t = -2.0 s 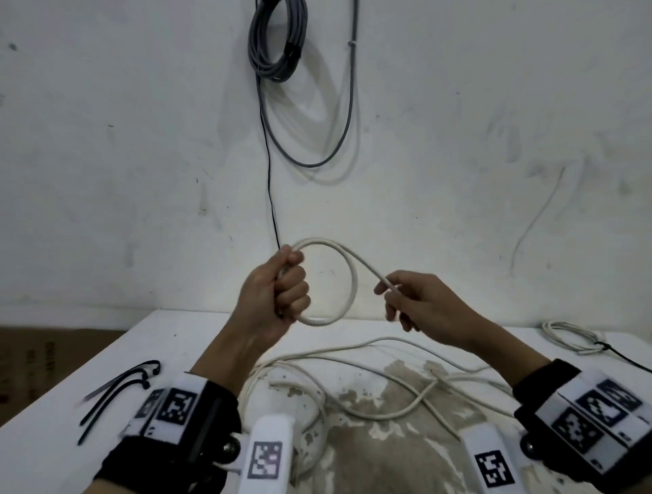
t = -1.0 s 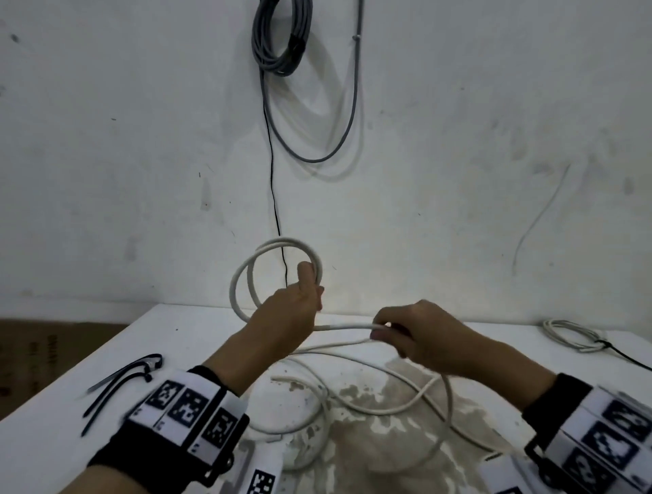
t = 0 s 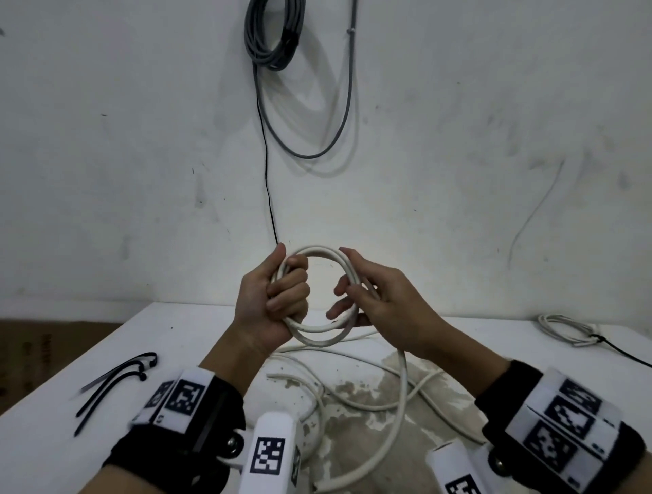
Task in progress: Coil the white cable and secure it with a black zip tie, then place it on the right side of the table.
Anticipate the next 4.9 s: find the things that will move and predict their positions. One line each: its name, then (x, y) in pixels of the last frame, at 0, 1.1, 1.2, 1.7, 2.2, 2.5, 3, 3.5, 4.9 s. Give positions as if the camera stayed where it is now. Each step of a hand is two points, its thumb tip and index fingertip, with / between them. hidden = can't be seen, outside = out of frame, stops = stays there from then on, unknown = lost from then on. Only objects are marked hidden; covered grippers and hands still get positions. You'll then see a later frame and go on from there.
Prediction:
white cable: (318, 295) (361, 300) (367, 293) (362, 290) (370, 270) (365, 283) (326, 254) (316, 250) (359, 304)
left hand: (297, 248)/(317, 265) (330, 252)/(356, 271) (322, 251)/(351, 275) (330, 272)/(359, 263) (334, 254)/(357, 243) (321, 235)/(335, 269) (270, 219)/(282, 247) (281, 211)/(302, 228) (323, 253)/(337, 282)
right hand: (346, 283)/(331, 247) (378, 255)/(361, 239) (387, 251)/(367, 234) (384, 249)/(361, 233) (397, 233)/(377, 213) (385, 239)/(361, 230) (383, 271)/(374, 255) (359, 294)/(343, 280) (395, 258)/(376, 294)

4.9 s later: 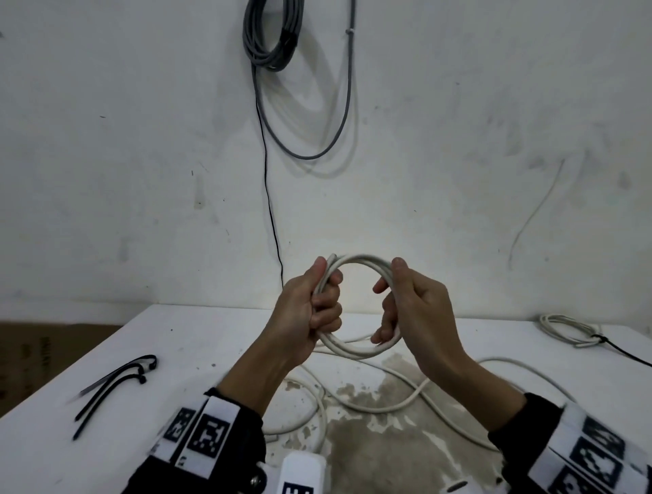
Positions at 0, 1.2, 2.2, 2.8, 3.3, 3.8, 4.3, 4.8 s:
white cable: (359, 307) (367, 353) (313, 360) (158, 404) (72, 408) (101, 405) (203, 379) (303, 371)
black zip tie: (118, 370) (118, 370) (118, 370) (118, 370) (123, 364) (152, 350) (248, 323) (322, 325)
left hand: (322, 255)/(337, 284) (356, 278)/(349, 312) (290, 295)/(300, 329) (161, 348)/(162, 368) (95, 359)/(84, 380) (121, 357)/(110, 379) (217, 323)/(214, 349) (310, 313)/(313, 339)
right hand: (395, 259)/(376, 296) (375, 281)/(373, 291) (309, 281)/(329, 318) (174, 329)/(173, 373) (151, 365)/(150, 363) (183, 335)/(169, 340) (264, 299)/(256, 309) (332, 306)/(319, 307)

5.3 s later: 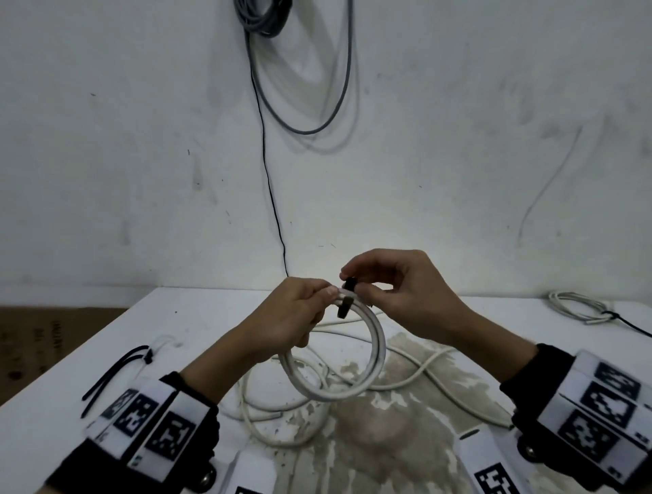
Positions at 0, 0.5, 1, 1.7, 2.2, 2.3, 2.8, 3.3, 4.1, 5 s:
white cable: (333, 347) (349, 341) (348, 337) (358, 334) (361, 331) (362, 326) (363, 324) (356, 330) (368, 338) (366, 307)
black zip tie: (347, 296) (361, 257) (365, 259) (363, 286) (371, 281) (368, 279) (378, 274) (372, 287) (395, 271) (374, 252)
left hand: (333, 287)/(336, 313) (344, 281)/(356, 305) (348, 273)/(357, 300) (349, 267)/(361, 294) (359, 268)/(363, 289) (359, 269)/(365, 287) (366, 271)/(375, 275) (368, 284)/(378, 280) (387, 285)/(407, 282) (356, 245)/(374, 256)
right hand: (358, 288)/(345, 277) (359, 284)/(354, 281) (369, 250)/(350, 272) (367, 278)/(368, 294) (367, 273)/(354, 269) (368, 270)/(354, 266) (373, 255)/(361, 268) (363, 264)/(361, 272) (404, 222)/(404, 238) (377, 228)/(344, 258)

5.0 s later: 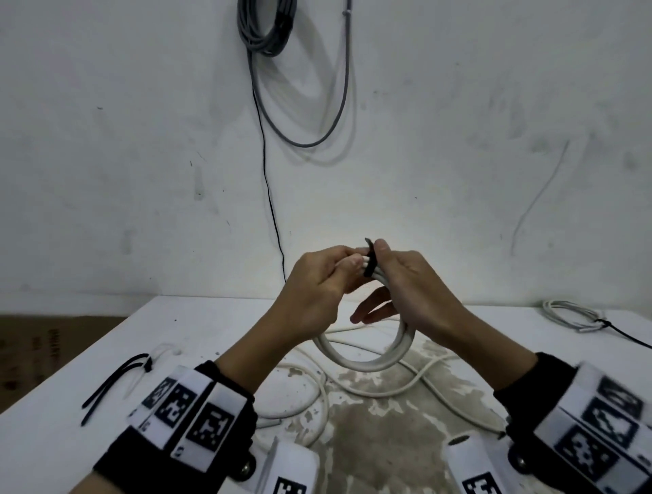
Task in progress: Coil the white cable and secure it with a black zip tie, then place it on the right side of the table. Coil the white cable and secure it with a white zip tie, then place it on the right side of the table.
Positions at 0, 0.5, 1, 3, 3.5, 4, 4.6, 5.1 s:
white cable: (364, 316) (359, 326) (357, 331) (575, 305) stops
black zip tie: (371, 261) (371, 258) (375, 262) (539, 292) stops
white cable: (357, 327) (357, 327) (357, 327) (357, 327) (357, 327) (354, 331) (311, 299) (352, 163)
left hand: (353, 255)/(371, 265) (355, 262)/(375, 273) (369, 270)/(390, 277) unknown
right hand: (373, 238)/(342, 267) (367, 249)/(351, 258) (368, 255)/(370, 256) unknown

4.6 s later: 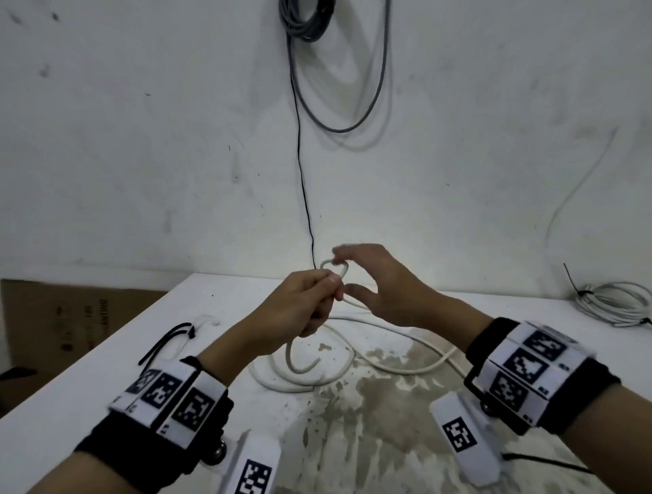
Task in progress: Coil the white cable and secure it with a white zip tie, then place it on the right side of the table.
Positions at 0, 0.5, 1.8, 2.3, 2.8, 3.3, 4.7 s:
white cable: (341, 280) (386, 148) (330, 242) (342, 284) (349, 246) (335, 282) (344, 263)
left hand: (335, 273)/(335, 301) (307, 266)/(307, 289) (357, 231)/(361, 204) (320, 241)/(298, 274) (346, 238)/(339, 260) (380, 243)/(345, 266) (323, 214)/(319, 230)
right hand: (345, 285)/(336, 264) (427, 144)/(427, 165) (348, 297)/(342, 300) (410, 267)/(414, 279) (399, 240)/(400, 256) (382, 249)/(361, 245) (384, 249)/(375, 251)

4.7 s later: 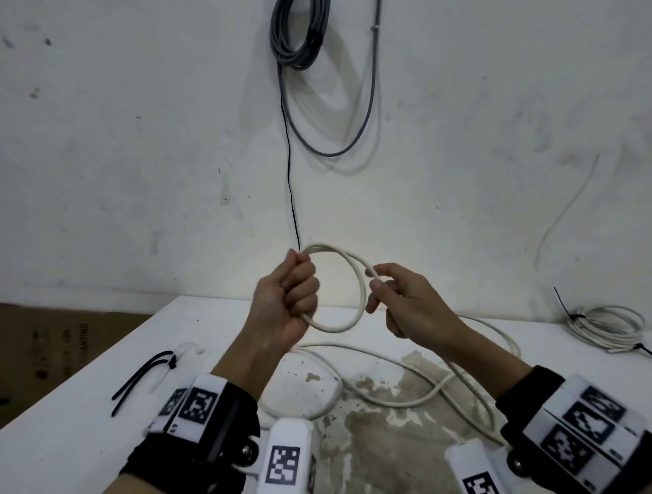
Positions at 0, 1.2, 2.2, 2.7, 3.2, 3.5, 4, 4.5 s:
white cable: (334, 287) (288, 287) (294, 263) (266, 267) (278, 280) (278, 285) (315, 332) (313, 332)
left hand: (307, 244)/(303, 261) (321, 287)/(310, 289) (256, 228)/(261, 242) (310, 255)/(304, 255) (311, 293)/(309, 284) (311, 297)/(306, 300) (325, 296)/(316, 329) (332, 288)/(316, 323)
right hand: (372, 278)/(363, 280) (390, 286)/(393, 291) (381, 294)/(371, 291) (325, 344)/(307, 332) (362, 302)/(357, 309) (367, 302)/(358, 308) (361, 279)/(357, 284) (374, 275)/(367, 277)

